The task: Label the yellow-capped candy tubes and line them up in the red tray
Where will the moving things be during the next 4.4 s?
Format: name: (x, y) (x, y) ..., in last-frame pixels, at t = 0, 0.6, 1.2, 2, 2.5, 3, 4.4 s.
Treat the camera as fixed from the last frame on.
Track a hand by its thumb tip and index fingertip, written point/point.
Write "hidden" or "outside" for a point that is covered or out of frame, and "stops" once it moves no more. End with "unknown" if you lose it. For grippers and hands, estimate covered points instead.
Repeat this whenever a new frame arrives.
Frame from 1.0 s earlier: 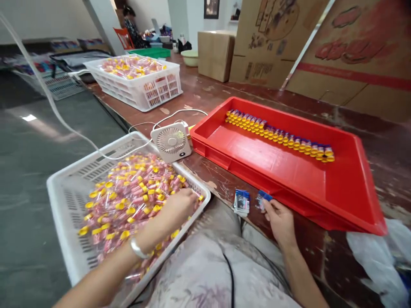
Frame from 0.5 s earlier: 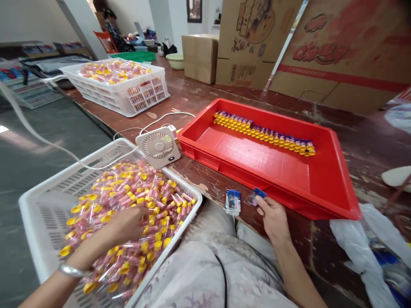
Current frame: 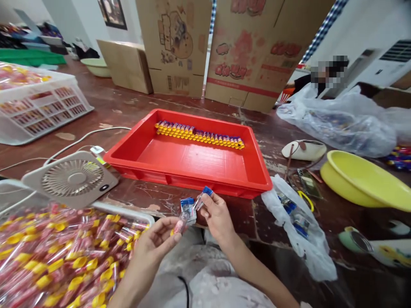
yellow-capped candy tube: (178, 228) (187, 222) (185, 210) (193, 188) (196, 127) (199, 127) hidden
blue and clear label sleeve: (204, 198) (194, 203) (189, 204) (195, 186) (197, 126) (200, 125) hidden
left hand: (182, 232)/(181, 222) (190, 228)/(185, 215) (182, 216)/(181, 209) (190, 189)/(186, 189) (201, 126)/(197, 124) (202, 124)/(199, 123) (85, 289)/(98, 288)
right hand: (202, 196)/(202, 199) (193, 207)/(188, 207) (186, 211)/(184, 208) (201, 196)/(192, 192) unknown

